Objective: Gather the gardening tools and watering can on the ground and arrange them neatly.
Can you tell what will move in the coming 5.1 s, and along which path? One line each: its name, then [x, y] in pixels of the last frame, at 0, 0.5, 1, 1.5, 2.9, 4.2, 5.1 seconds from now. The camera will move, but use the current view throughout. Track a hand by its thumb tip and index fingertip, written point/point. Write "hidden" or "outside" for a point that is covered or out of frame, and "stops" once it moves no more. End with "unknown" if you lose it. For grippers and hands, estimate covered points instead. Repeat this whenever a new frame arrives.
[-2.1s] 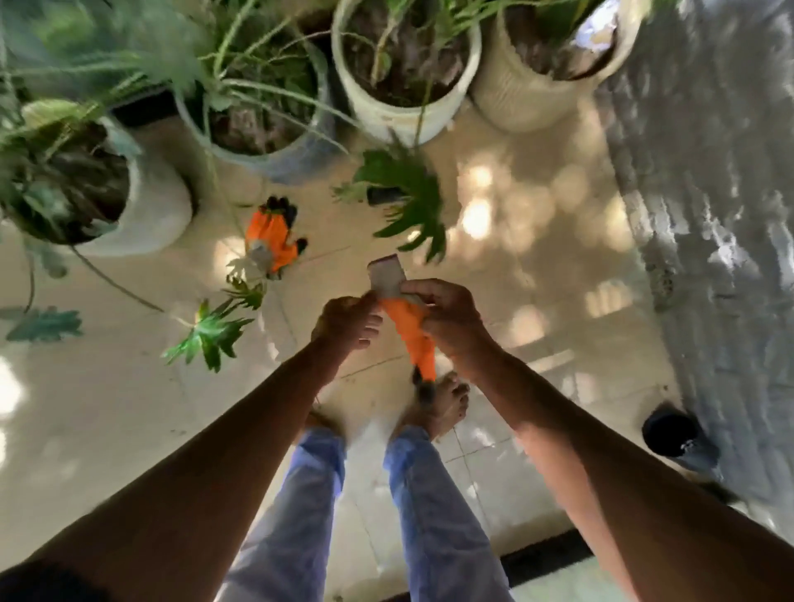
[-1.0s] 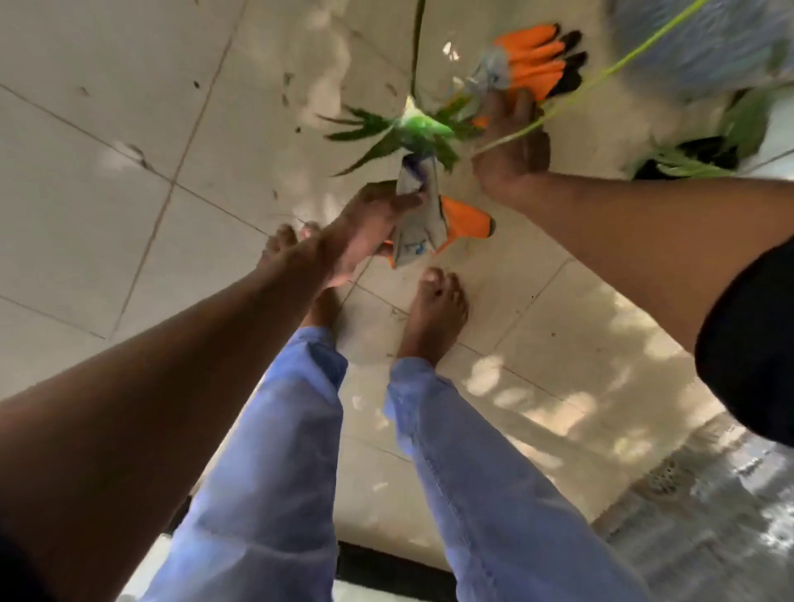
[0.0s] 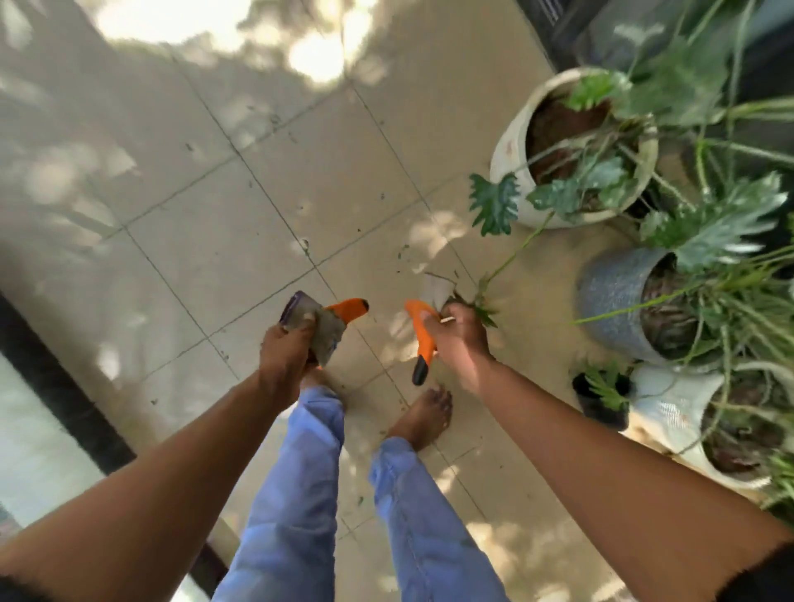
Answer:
orange and grey gardening glove: [323, 323] [143, 194] outside outside outside outside outside
orange and grey gardening glove: [427, 323] [156, 181] outside outside outside outside outside
left hand: [313, 310]/[325, 327] [111, 197]/[185, 185] outside/[6, 106] outside outside outside outside
right hand: [417, 314]/[429, 323] [173, 235]/[181, 198] [17, 140]/outside outside outside outside outside

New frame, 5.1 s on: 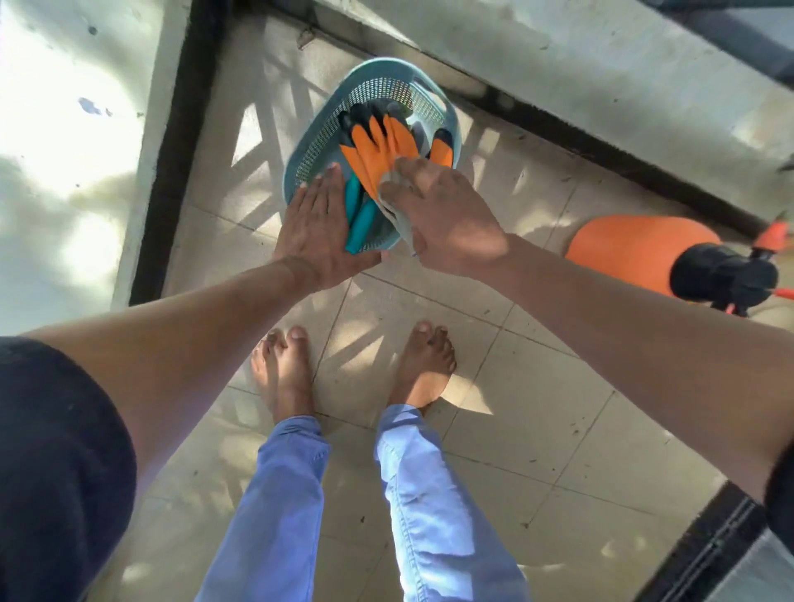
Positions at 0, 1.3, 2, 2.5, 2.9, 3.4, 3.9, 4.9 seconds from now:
orange and grey gardening glove: [397, 159] [399, 179] [399, 179] hidden hidden hidden hidden hidden
left hand: [384, 252]/[338, 166] [364, 307]/[347, 239] [411, 590]/[417, 544] outside outside outside outside outside
right hand: [419, 235]/[391, 185] [427, 326]/[426, 256] outside outside outside outside outside outside

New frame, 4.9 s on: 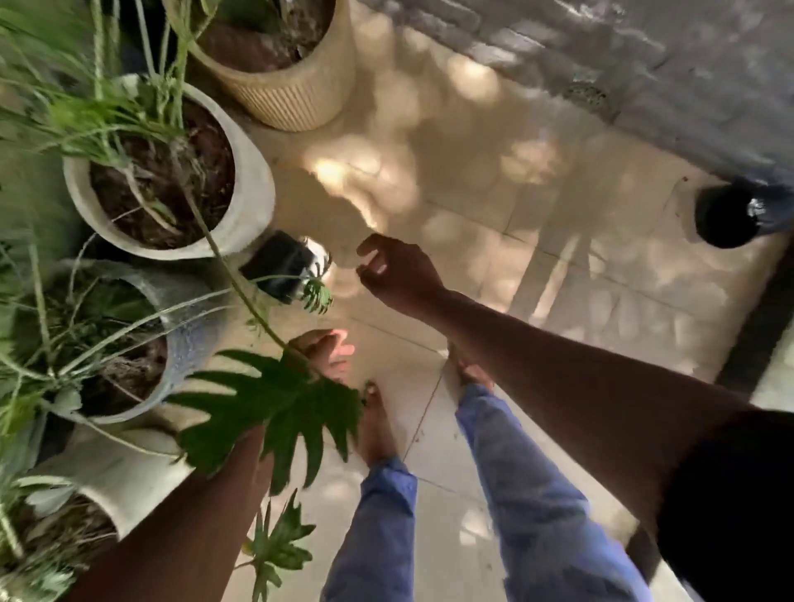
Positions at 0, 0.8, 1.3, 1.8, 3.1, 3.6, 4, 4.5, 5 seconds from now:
small black plastic pot: [284, 267] [276, 272] [308, 252] [414, 272] [657, 248] [693, 256] [726, 264] [774, 275] [754, 420]
small black plastic pot: [741, 213] [741, 213] [741, 213] [741, 213] [741, 213] [744, 257] [748, 298] [753, 360] [694, 495]
left hand: [341, 335]/[352, 334] [319, 318]/[324, 322] [333, 319]/[338, 327] [386, 347]/[387, 360] [728, 262]/[679, 234] unknown
right hand: [363, 270]/[358, 256] [305, 283]/[273, 241] [323, 279]/[320, 225] [417, 314]/[444, 257] [737, 273]/[753, 233] unknown

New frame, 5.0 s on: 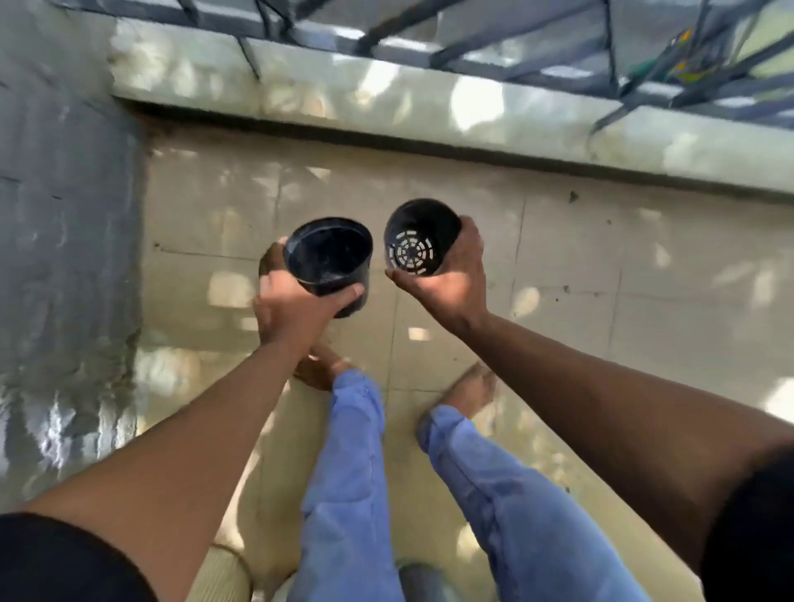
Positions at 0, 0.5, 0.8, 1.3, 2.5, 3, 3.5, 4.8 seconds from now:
small black plastic pot: [329, 263] [561, 308] [698, 295] outside outside outside outside outside
small black plastic pot: [422, 238] [627, 316] [710, 330] outside outside outside outside outside
left hand: [364, 284]/[292, 247] [574, 356]/[539, 275] [692, 341]/[689, 256] outside outside outside outside outside
right hand: [388, 273]/[446, 227] [635, 337]/[713, 319] [733, 332]/outside outside outside outside outside outside

